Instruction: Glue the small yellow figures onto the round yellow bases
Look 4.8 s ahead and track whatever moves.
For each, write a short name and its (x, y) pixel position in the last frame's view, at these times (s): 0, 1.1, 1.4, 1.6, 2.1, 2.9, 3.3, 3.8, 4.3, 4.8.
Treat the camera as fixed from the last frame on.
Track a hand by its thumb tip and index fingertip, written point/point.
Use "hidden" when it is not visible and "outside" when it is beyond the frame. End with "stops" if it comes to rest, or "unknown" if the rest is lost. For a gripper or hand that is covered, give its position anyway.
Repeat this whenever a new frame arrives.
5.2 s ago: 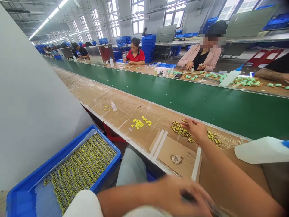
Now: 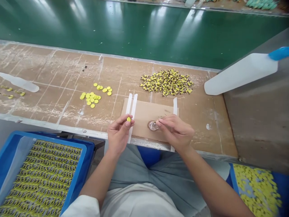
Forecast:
small yellow and black figure: (155, 122) (156, 122) (156, 122) (163, 120) (156, 132) (150, 132) (149, 133) (149, 133) (150, 137) (149, 151)
round yellow base: (129, 120) (127, 119) (128, 119) (129, 120) (148, 132) (146, 133) (146, 134) (146, 134) (147, 139) (147, 155)
left hand: (130, 122)/(128, 116) (128, 122)/(126, 115) (128, 121)/(127, 115) (130, 123)/(128, 116) (147, 133)/(148, 127) (145, 133)/(146, 127) (145, 134)/(146, 127) (146, 135)/(147, 128) (148, 140)/(147, 133) (148, 158)/(143, 148)
right hand: (159, 124)/(160, 122) (160, 124)/(159, 123) (159, 125)/(159, 122) (166, 121)/(168, 114) (162, 132)/(163, 129) (155, 134)/(156, 132) (154, 135)/(155, 132) (154, 135)/(154, 134) (153, 137)/(153, 134) (152, 150)/(154, 146)

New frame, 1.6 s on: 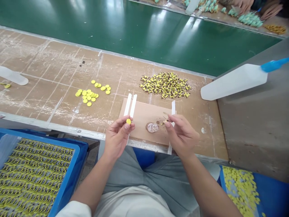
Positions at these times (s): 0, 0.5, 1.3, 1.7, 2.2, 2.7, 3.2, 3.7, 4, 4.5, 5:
small yellow and black figure: (163, 122) (158, 135) (152, 135) (151, 135) (150, 136) (150, 140) (150, 155) (151, 156) (148, 151) (147, 148) (152, 151)
round yellow base: (129, 121) (149, 135) (147, 135) (146, 136) (147, 136) (148, 141) (148, 159) (149, 161) (146, 156) (144, 152) (147, 147)
left hand: (130, 124)/(128, 117) (148, 136)/(149, 129) (146, 136)/(147, 129) (146, 136)/(147, 129) (146, 137)/(147, 130) (149, 142)/(148, 135) (148, 162)/(144, 151) (149, 164)/(144, 154) (148, 165)/(139, 149) (148, 158)/(137, 144) (145, 154)/(141, 147)
right hand: (166, 124)/(169, 117) (164, 135)/(166, 132) (156, 137)/(158, 135) (154, 137)/(157, 135) (155, 137)/(156, 137) (154, 140)/(154, 137) (154, 154)/(157, 150) (155, 157)/(156, 152) (151, 151)/(150, 147) (150, 150)/(150, 144) (157, 156)/(158, 158)

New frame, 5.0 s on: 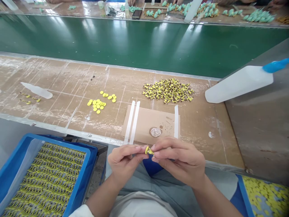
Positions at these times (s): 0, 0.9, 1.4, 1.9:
small yellow and black figure: (151, 153) (150, 146) (150, 143) (150, 143)
round yellow base: (147, 149) (147, 145) stops
left hand: (147, 156)/(142, 149) (147, 151)/(141, 145) (148, 148)/(142, 142) (148, 146)/(143, 141)
right hand: (157, 158)/(155, 158) (155, 149)/(153, 149) (154, 146)/(154, 147) (154, 145)/(151, 146)

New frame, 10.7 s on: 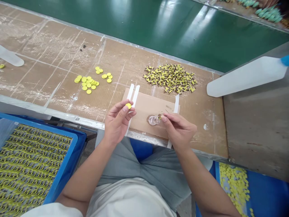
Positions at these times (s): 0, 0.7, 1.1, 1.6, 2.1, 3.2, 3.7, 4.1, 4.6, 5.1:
small yellow and black figure: (160, 116) (157, 119) (154, 119) (163, 118) (168, 118) (164, 129) (163, 129) (162, 130) (161, 130) (158, 128)
round yellow base: (129, 106) (128, 106) (128, 106) (129, 107) (136, 114) (157, 130) stops
left hand: (129, 108)/(128, 102) (128, 107)/(128, 102) (128, 107)/(128, 102) (128, 109)/(128, 102) (136, 116)/(134, 109) (156, 134)/(156, 124) stops
right hand: (163, 118)/(164, 115) (161, 121)/(161, 118) (158, 120)/(158, 118) (165, 117)/(168, 115) (172, 115)/(171, 116) (168, 131)/(174, 129) (167, 131)/(172, 129) (165, 132)/(172, 130) (165, 132)/(170, 131) (163, 130)/(165, 129)

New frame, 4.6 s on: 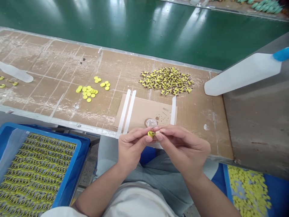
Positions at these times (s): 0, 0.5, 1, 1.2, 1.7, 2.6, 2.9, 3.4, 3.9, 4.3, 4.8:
small yellow and black figure: (154, 134) (152, 131) (155, 137) (156, 137) (157, 136) (158, 144) (159, 144) (161, 148) (159, 146) (163, 150) (160, 141)
round yellow base: (150, 134) (149, 134) (153, 139) (154, 141) (154, 143) (155, 150) (155, 151) (158, 157) (156, 154) (160, 158) (157, 146)
left hand: (151, 137)/(149, 129) (151, 137)/(149, 129) (155, 140)/(151, 134) (156, 143)/(152, 137) (154, 145)/(151, 140) (155, 153)/(148, 138) (155, 155)/(150, 140) (156, 160)/(156, 152) (156, 158)/(154, 149) (157, 161)/(159, 151) (154, 149)/(147, 139)
right hand: (158, 136)/(161, 134) (156, 133)/(158, 133) (156, 133)/(158, 132) (158, 137)/(159, 133) (155, 143)/(156, 132) (158, 148)/(158, 140) (159, 150)/(159, 143) (158, 159)/(158, 149) (158, 157)/(156, 147) (161, 159)/(160, 149) (160, 149)/(161, 140)

